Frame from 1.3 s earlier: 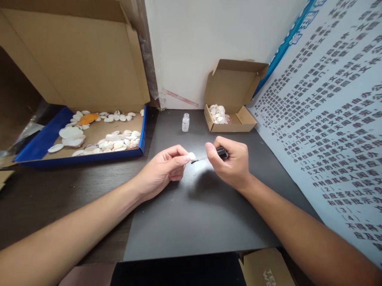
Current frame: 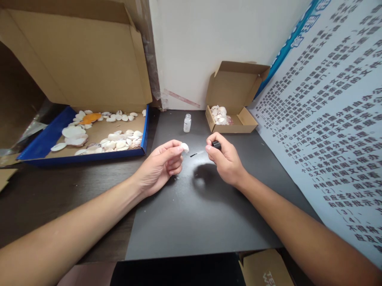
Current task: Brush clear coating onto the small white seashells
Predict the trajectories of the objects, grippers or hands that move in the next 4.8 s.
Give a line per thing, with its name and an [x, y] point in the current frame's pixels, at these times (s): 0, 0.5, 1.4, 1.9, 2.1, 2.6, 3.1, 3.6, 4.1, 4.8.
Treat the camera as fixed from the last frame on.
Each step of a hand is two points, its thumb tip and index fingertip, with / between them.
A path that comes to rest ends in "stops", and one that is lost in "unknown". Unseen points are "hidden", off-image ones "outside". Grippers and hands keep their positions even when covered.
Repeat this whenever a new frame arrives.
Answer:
left hand: [188, 148]/[182, 152] [189, 150]/[181, 154] [189, 148]/[180, 154] [190, 149]/[184, 155] stops

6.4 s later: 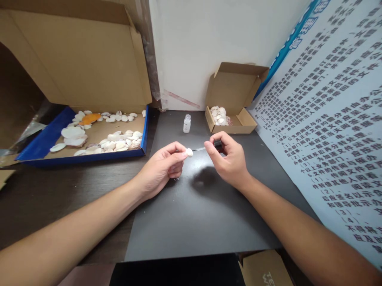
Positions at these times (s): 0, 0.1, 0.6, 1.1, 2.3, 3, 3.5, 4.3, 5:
small white seashell: [189, 152] [189, 152] [190, 153] [188, 153] [189, 156] [189, 157] [186, 155] [184, 151] [180, 152]
black-capped applicator brush: [215, 145] [215, 146] [214, 147] [215, 146] [217, 145] [213, 147] [213, 147] [211, 147] [218, 155]
left hand: [190, 154]/[186, 158] [190, 154]/[185, 157] [192, 154]/[189, 158] [189, 156]/[186, 159] [194, 156]/[188, 161] [194, 156]/[187, 161] [186, 159]/[184, 159] [185, 154]/[183, 154] [182, 154]/[179, 154]
right hand: [204, 144]/[211, 149] [203, 146]/[210, 151] [203, 146]/[209, 151] [204, 146]/[210, 152] [205, 143]/[211, 150] [202, 145]/[209, 151] [201, 148]/[208, 151] [204, 147]/[207, 150] [208, 153]/[213, 162]

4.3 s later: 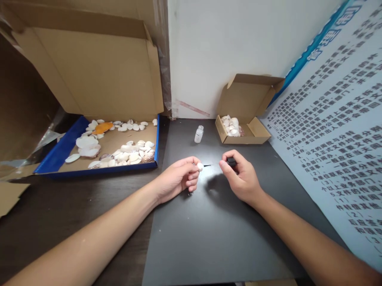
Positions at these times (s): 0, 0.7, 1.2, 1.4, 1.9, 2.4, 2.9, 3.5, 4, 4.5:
small white seashell: [200, 166] [196, 167] [192, 164] [190, 165] [193, 168] [195, 170] [195, 172] [196, 176] stops
black-capped applicator brush: [229, 162] [235, 171] [219, 164] [217, 168] [219, 168] [221, 172] [223, 169] [221, 172] [224, 175] [225, 173]
left hand: [201, 169]/[199, 169] [198, 169]/[194, 169] [195, 165]/[191, 166] [193, 167]/[191, 167] [199, 169]/[191, 172] [201, 172]/[194, 174] [199, 173]/[193, 175] [202, 176]/[193, 178] stops
right hand: [220, 162]/[223, 166] [224, 168]/[228, 177] [210, 165]/[213, 170] [209, 171]/[213, 175] [210, 169]/[215, 173] [210, 172]/[215, 176] [212, 171]/[219, 175] [211, 174]/[220, 178] [212, 176]/[221, 181] [213, 172]/[222, 178]

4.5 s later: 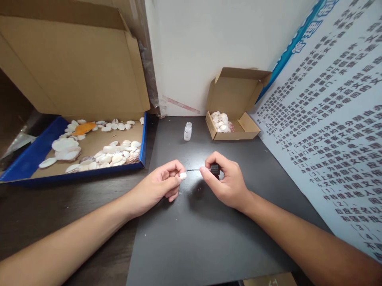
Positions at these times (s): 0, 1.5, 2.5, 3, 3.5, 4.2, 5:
black-capped applicator brush: [213, 170] [209, 178] [209, 173] [210, 175] [211, 177] [210, 179] [212, 176]
right hand: [201, 170]/[209, 176] [197, 174]/[205, 180] [198, 172]/[206, 179] [198, 171]/[206, 178] [197, 173]/[205, 179] [197, 177]/[207, 183] [198, 174]/[208, 184]

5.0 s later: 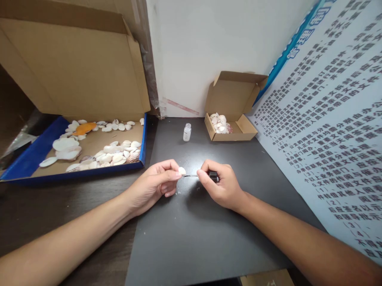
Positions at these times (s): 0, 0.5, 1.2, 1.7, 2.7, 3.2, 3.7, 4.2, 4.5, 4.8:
right hand: [197, 173]/[206, 183] [196, 171]/[204, 181] [193, 173]/[200, 184] [196, 168]/[202, 180] [194, 174]/[203, 185] [192, 172]/[202, 183] [191, 173]/[199, 181] [194, 173]/[201, 182] [196, 171]/[205, 182] [197, 174]/[209, 184]

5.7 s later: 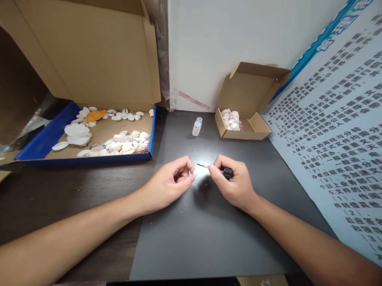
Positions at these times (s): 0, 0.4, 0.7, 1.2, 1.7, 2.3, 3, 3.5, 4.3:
small white seashell: [193, 174] [190, 165] [190, 168] [188, 166] [190, 171] [185, 177] [188, 180] stops
black-capped applicator brush: [224, 172] [222, 171] [217, 170] [218, 171] [215, 169] [210, 174] [213, 181] [211, 181] [211, 187]
left hand: [197, 177]/[192, 179] [193, 167]/[189, 169] [193, 170]/[189, 172] [191, 168]/[187, 170] [196, 173]/[189, 177] [191, 179]/[181, 182] [194, 184]/[185, 186] stops
right hand: [209, 167]/[221, 180] [207, 167]/[218, 179] [203, 169]/[209, 177] [203, 170]/[209, 176] [202, 169]/[204, 172] [199, 177]/[197, 178] [205, 183]/[204, 186] [203, 183]/[203, 186] [204, 187]/[205, 191]

